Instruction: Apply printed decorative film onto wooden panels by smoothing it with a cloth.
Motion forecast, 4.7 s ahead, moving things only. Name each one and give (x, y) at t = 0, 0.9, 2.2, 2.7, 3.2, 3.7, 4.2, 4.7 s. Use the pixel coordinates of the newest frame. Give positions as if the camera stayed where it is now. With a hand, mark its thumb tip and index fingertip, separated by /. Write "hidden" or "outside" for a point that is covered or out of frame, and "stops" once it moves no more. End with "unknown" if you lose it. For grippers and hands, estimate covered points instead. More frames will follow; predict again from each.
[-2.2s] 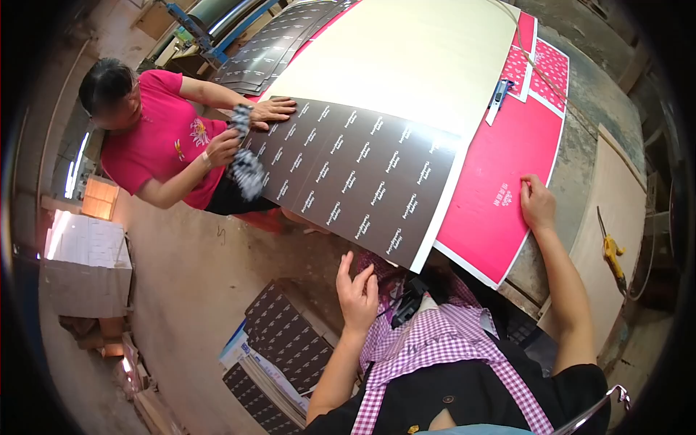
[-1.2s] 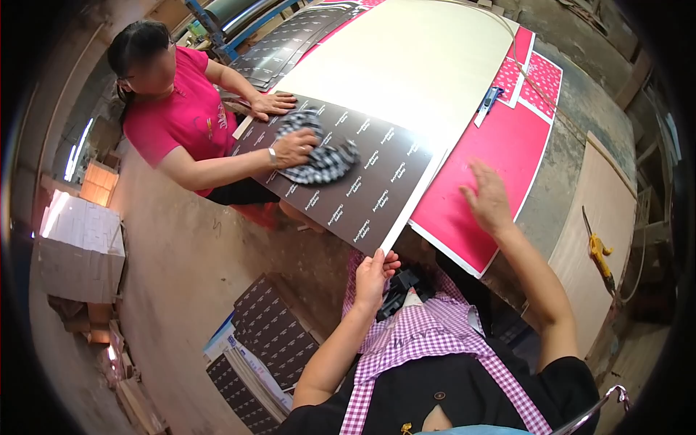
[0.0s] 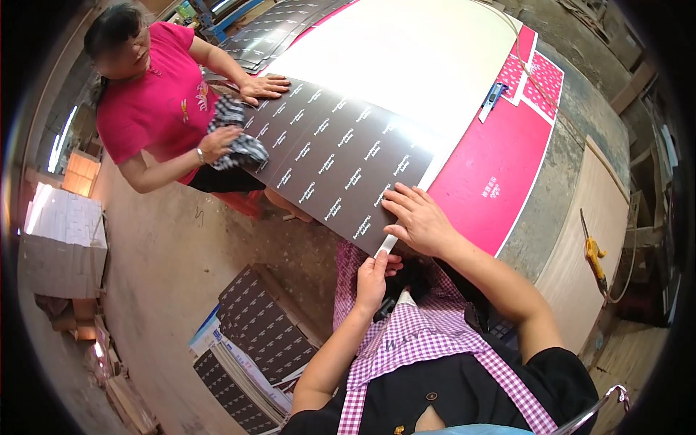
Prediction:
brown printed laminated panel: (332, 158) (312, 184) (247, 368) (242, 342) (517, 333) stops
yellow air blow gun: (594, 257) (594, 257) (594, 257) (594, 257) (594, 257) (594, 257) (596, 243) (575, 327)
thin plywood panel: (582, 239) (582, 239) (582, 239) (582, 239) (582, 239) (582, 239) (582, 239) (590, 255)
left hand: (381, 252)/(395, 259) (341, 278)/(349, 267) (275, 409)/(268, 399) (264, 375)/(260, 370) (292, 361)/(289, 356) (285, 270)/(285, 265) (495, 297)/(495, 289) (516, 294)/(508, 282)
right hand: (390, 227)/(388, 202) (407, 204)/(409, 189) (300, 356)/(306, 354) (326, 330)/(327, 327) (325, 336)/(321, 330) (507, 234)/(512, 218) (583, 246)/(594, 241) (567, 332)/(575, 329)

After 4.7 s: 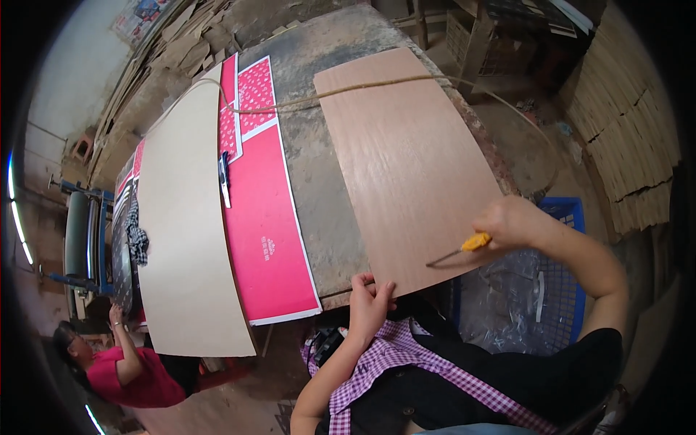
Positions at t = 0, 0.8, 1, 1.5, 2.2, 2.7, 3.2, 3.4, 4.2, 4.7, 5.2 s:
yellow air blow gun: (476, 241) (452, 193) (448, 109) (385, 164) (454, 139) (401, 101) (486, 211) (450, 274) (487, 273) (378, 114) (499, 170)
thin plywood panel: (405, 179) (412, 192) (414, 198) (410, 199) (395, 192) (404, 199) (393, 211) (385, 211) (390, 216) (399, 208) (398, 208)
left hand: (391, 282)/(377, 280) (382, 326)/(363, 310) (378, 333)/(361, 319) (378, 326)/(365, 318) (376, 328)/(358, 309) (372, 329)/(359, 312) (353, 302)/(352, 296) (353, 297)/(355, 293) (354, 297)/(355, 293) (367, 302)/(361, 298) (356, 299)/(360, 299)
right hand: (481, 246)/(488, 231) (455, 203)/(462, 190) (450, 122)/(462, 117) (390, 175)/(401, 163) (456, 157)/(477, 152) (405, 113)/(420, 108) (488, 229)/(503, 216) (456, 287)/(467, 267) (496, 286)/(504, 263) (382, 124)/(394, 120) (500, 189)/(516, 183)

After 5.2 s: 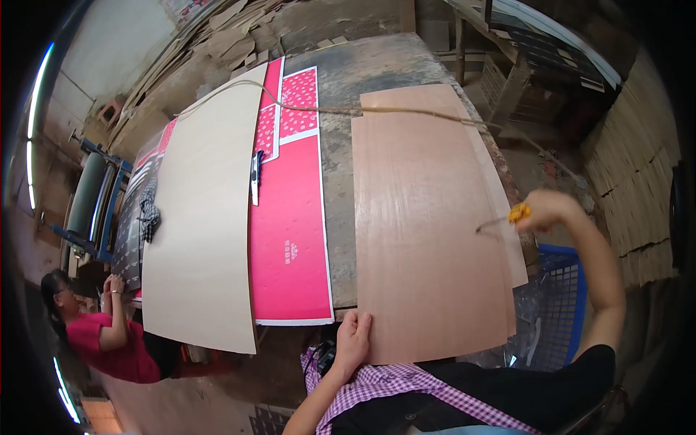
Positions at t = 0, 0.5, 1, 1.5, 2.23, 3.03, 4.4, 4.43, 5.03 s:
yellow air blow gun: (519, 213) (415, 215) (507, 199) (444, 242) (458, 210) stops
thin plywood panel: (430, 234) (427, 251) (422, 253) (401, 290) (266, 261) (243, 342) (248, 375) (244, 380) outside
left hand: (367, 314)/(370, 316) (371, 318)/(371, 323) (372, 327)/(373, 330) (359, 330)/(362, 324) (242, 361)/(247, 351) (246, 401)/(252, 380) (263, 421)/(266, 412) (260, 424)/(260, 414) outside/(223, 431)
right hand: (516, 231)/(531, 228) (417, 231)/(425, 220) (501, 220)/(517, 218) (433, 266)/(440, 254) (522, 288)/(498, 283) (293, 306)/(295, 301) (300, 331)/(304, 330) (298, 332)/(301, 330) outside/(185, 398)

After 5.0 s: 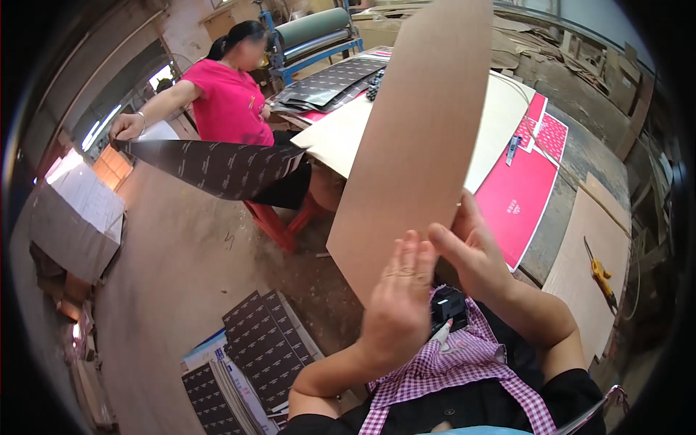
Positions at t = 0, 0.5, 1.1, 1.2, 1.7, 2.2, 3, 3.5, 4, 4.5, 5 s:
thin plywood panel: (413, 152) (393, 160) (387, 183) (386, 177) (429, 180) (432, 210) (432, 175) stops
brown printed film with striped edge: (217, 166) (217, 166) (217, 166) (217, 166) (217, 166) (217, 166) (327, 94) (391, 97) (457, 111) (451, 118) (393, 124)
left hand: (421, 286)/(422, 243) (368, 254)/(339, 237) (397, 245)/(401, 241) (398, 238)/(399, 234) (385, 244)/(388, 240) (392, 233)/(390, 230) (363, 170)/(368, 168) (403, 195)/(406, 200) (432, 255)/(437, 263) (437, 247)/(444, 256) (457, 257)/(461, 262)
right hand: (440, 224)/(436, 179) (492, 169)/(479, 165) (454, 166)/(458, 168) (453, 161)/(457, 164) (462, 173)/(460, 168) (465, 168)/(476, 154) (410, 143)/(404, 159) (465, 137)/(465, 144) (497, 149)/(499, 155) (492, 160)/(497, 164) (492, 156)/(496, 162)

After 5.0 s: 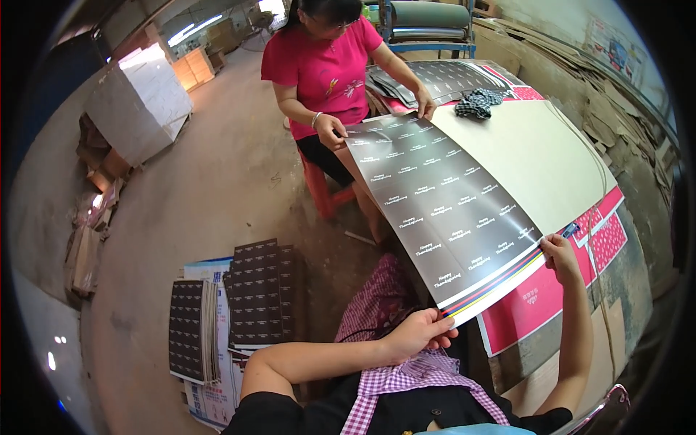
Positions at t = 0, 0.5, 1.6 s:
brown printed film with striped edge: (440, 207) (435, 209) (483, 218)
left hand: (452, 319)/(454, 324) (461, 322)/(463, 325) (440, 313)/(442, 315)

